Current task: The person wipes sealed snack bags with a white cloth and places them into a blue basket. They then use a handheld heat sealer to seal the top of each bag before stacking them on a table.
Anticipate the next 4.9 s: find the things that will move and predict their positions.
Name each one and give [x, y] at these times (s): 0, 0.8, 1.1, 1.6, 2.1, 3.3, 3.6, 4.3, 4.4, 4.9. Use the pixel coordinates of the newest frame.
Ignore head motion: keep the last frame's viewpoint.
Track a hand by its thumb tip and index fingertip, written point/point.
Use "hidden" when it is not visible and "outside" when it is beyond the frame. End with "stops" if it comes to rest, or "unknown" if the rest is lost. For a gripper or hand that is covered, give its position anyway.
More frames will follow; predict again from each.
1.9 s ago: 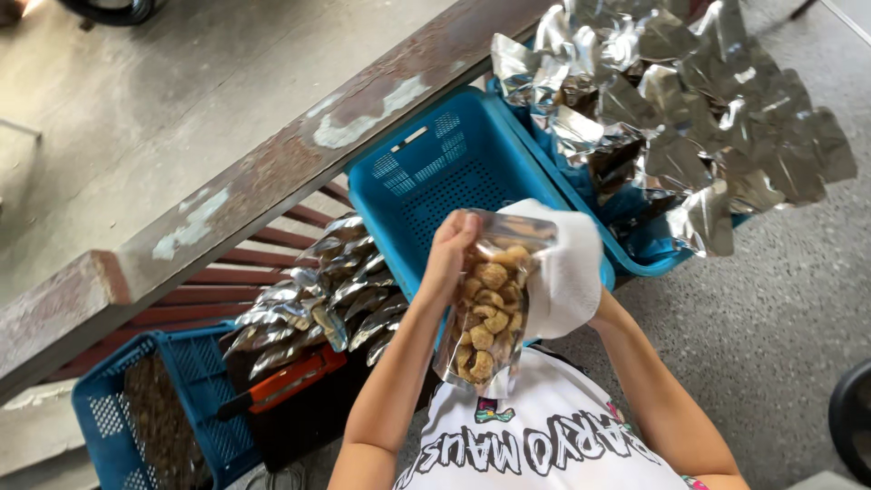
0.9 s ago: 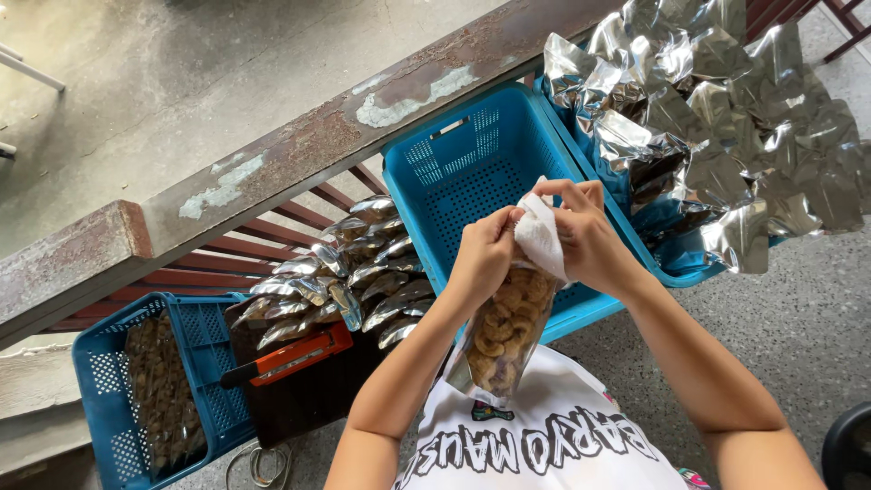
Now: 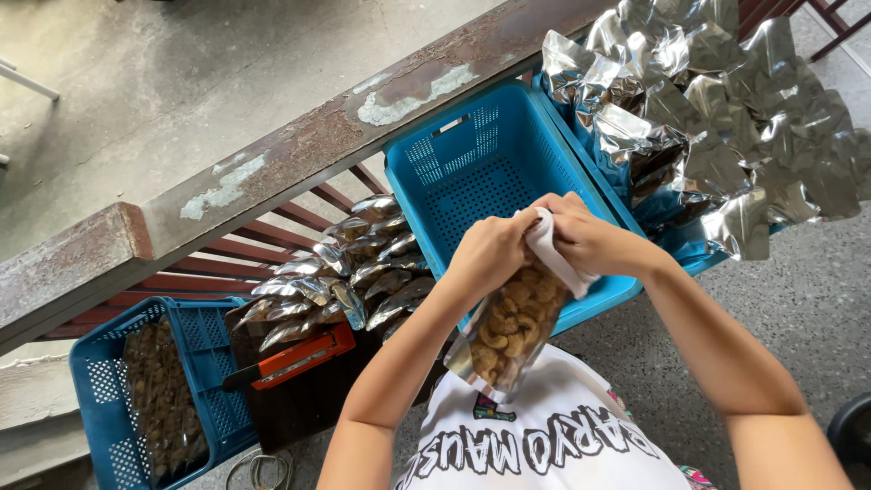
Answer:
white cloth: [553, 250] [557, 240] [534, 233] [486, 208] [492, 216] [487, 247] [490, 272] [403, 251] [385, 272] [405, 253]
foil snack bag with clear front: [512, 316] [502, 257] [494, 210] [458, 231] [464, 238] [412, 195] [437, 192] [327, 231] [302, 247] [221, 340]
left hand: [523, 239]/[530, 221] [454, 185]/[461, 185] [491, 215]/[464, 194] [457, 268]/[451, 219] [469, 279]/[463, 221] [357, 199]/[397, 182] [379, 184]/[384, 173] [307, 248]/[325, 222] [271, 256]/[284, 226] [223, 341]/[233, 317]
right hand: [539, 249]/[530, 231] [565, 232]/[532, 220] [522, 253]/[502, 233] [452, 235]/[469, 202] [460, 234]/[473, 199] [472, 279]/[484, 233] [484, 281]/[494, 243] [387, 288]/[391, 251] [385, 286]/[381, 272] [438, 231]/[435, 218]

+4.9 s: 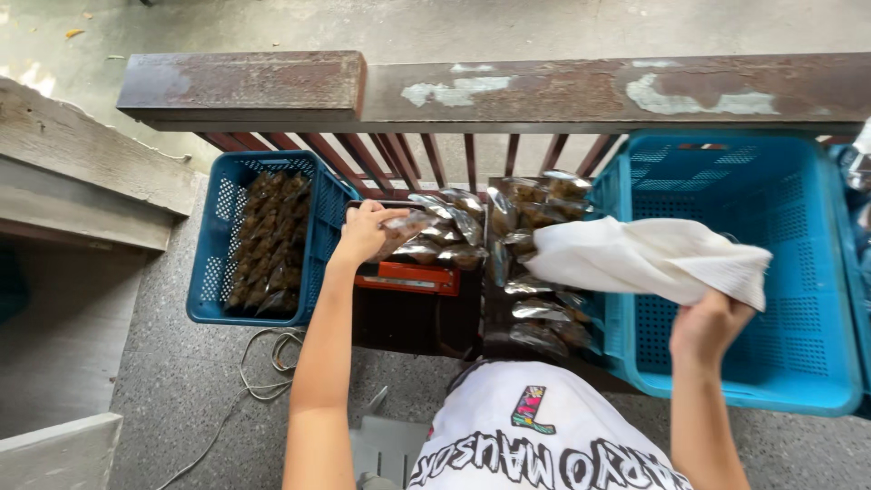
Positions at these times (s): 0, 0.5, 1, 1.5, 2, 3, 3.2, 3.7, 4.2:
white cloth: [651, 259] [679, 298] [784, 366] [840, 375] outside outside outside outside outside
foil snack bag with clear front: [397, 231] [375, 232] [408, 230] hidden hidden [468, 250] stops
left hand: [386, 230]/[405, 214] [369, 218]/[374, 210] [388, 234]/[401, 221] [809, 323]/[849, 321] outside outside outside outside outside
right hand: [718, 261]/[718, 245] [761, 316]/[768, 294] outside outside/[865, 374] outside outside outside outside outside

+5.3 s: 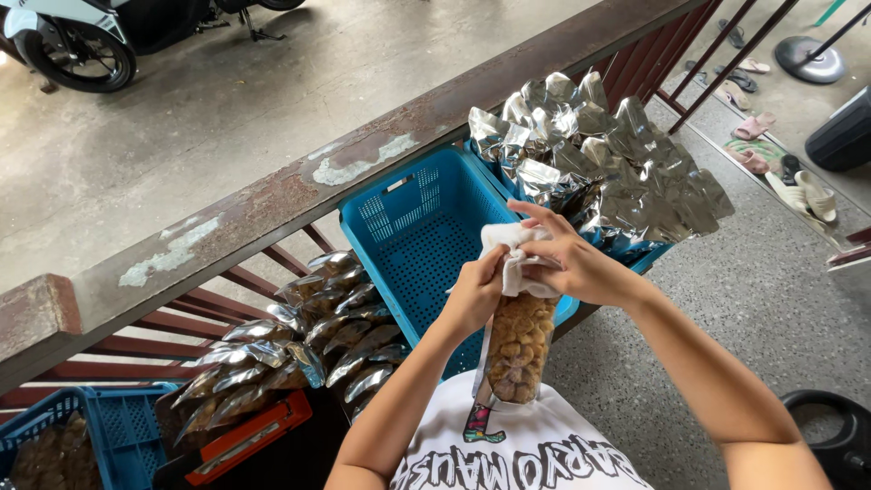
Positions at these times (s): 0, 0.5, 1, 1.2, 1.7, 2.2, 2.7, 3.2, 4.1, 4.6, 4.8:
white cloth: [514, 256] [529, 262] [572, 228] [494, 235] [516, 283] [525, 268] [472, 248] [468, 242] [496, 241] [479, 289] [482, 253]
foil snack bag with clear front: [519, 333] [523, 335] [497, 305] [480, 314] [466, 315] [486, 277] [461, 264] [449, 231] [452, 218] stops
left hand: [507, 264]/[517, 253] [516, 266]/[526, 253] [482, 240]/[487, 241] [502, 259]/[500, 247] [472, 251]/[478, 239] [449, 209]/[437, 195] [477, 240]/[471, 214] [460, 269]/[457, 224] [471, 235]/[453, 207] [428, 211]/[400, 194] [447, 218]/[435, 188]
right hand: [532, 282]/[512, 263] [533, 290]/[524, 261] [582, 231]/[573, 232] [529, 264]/[529, 256] [519, 277]/[518, 262] [523, 260]/[492, 263] [481, 264]/[472, 222] [471, 241]/[477, 194] [478, 266]/[506, 216] [510, 274]/[504, 246] [495, 293]/[475, 259]

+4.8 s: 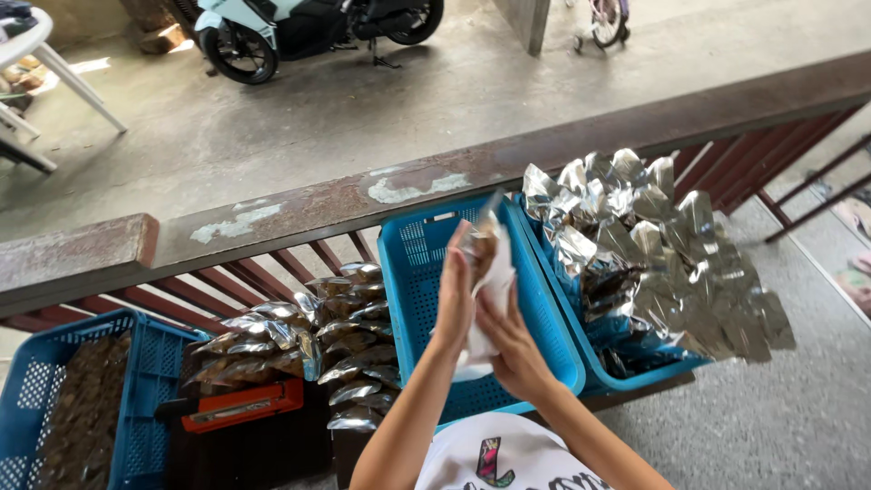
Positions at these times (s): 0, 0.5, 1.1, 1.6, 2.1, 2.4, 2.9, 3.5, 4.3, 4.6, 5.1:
white cloth: [490, 297] [447, 338] [259, 321] [254, 342] [240, 352] [304, 356] [300, 333] [468, 327] [617, 325] [581, 280] [443, 287]
foil snack bag with clear front: [479, 252] [412, 269] [227, 332] [180, 360] [183, 352] [196, 360] [204, 342] stops
foil snack bag with clear front: [574, 248] [574, 248] [574, 248] [574, 248] [574, 248] [574, 248] [574, 248] [574, 248] [598, 232] [496, 290] [384, 321]
left hand: [456, 253]/[461, 224] [376, 281]/[383, 256] [135, 305]/[164, 301] [110, 349]/[110, 326] [137, 349]/[132, 341] [156, 351]/[155, 343] [247, 329]/[244, 306] [499, 268]/[504, 268] [568, 234]/[567, 216] [482, 240]/[484, 244] [380, 265]/[383, 276]
right hand: [494, 339]/[478, 300] [432, 332]/[445, 290] [196, 302]/[185, 284] [167, 346]/[140, 333] [234, 356]/[242, 341] [337, 354]/[341, 346] [339, 345]/[327, 331] [521, 332]/[523, 319] [660, 330]/[639, 313] [583, 267]/[563, 262] [438, 287]/[432, 281]

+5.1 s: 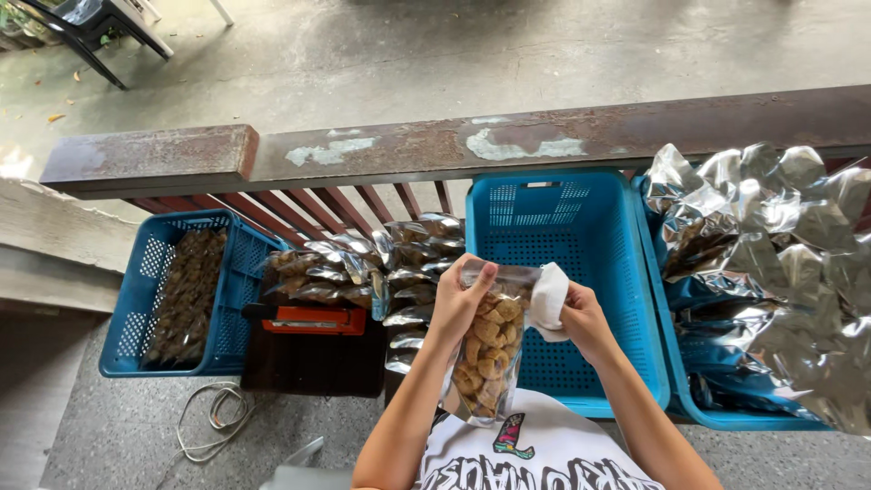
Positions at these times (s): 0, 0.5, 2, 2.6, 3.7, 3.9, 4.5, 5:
white cloth: [547, 299] [479, 276] [481, 294] [435, 310] [472, 312] [485, 264] [421, 257] [403, 241]
foil snack bag with clear front: [490, 340] [402, 340] [384, 343] [363, 328] [391, 317] [414, 305] [378, 298] [368, 308]
left hand: [492, 268]/[490, 277] [437, 276]/[438, 271] [403, 263]/[409, 268] [406, 259]/[411, 254] [384, 229]/[399, 232] [401, 245]/[381, 231] [387, 343]/[408, 281] [378, 328]/[410, 254]
right hand: [543, 299]/[536, 289] [484, 315]/[471, 298] [474, 305]/[480, 279] [425, 285]/[422, 270] [464, 301]/[454, 290] [478, 285]/[478, 262] [419, 256]/[414, 234] [403, 256]/[404, 233]

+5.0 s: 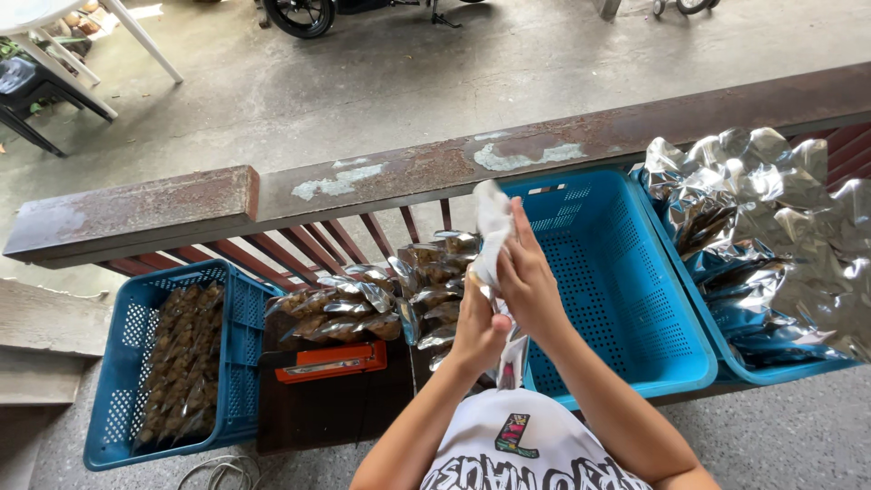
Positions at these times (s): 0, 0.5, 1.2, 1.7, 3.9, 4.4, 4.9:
white cloth: [493, 238] [494, 252] [508, 336] [508, 309] [547, 301] [566, 284] [704, 306]
foil snack bag with clear front: [495, 299] [476, 273] [446, 258] [463, 255] [285, 338] [304, 332] [304, 332]
left hand: [499, 321]/[493, 252] [473, 281]/[479, 244] [378, 251]/[424, 235] [404, 245]/[446, 219] [261, 326]/[262, 326] [517, 294]/[523, 256] [715, 219]/[722, 218]
right hand: [495, 251]/[491, 230] [479, 279]/[501, 230] [529, 307]/[493, 302] [505, 342]/[488, 302] [599, 285]/[609, 279] [595, 294]/[610, 282] [726, 352]/[707, 333]

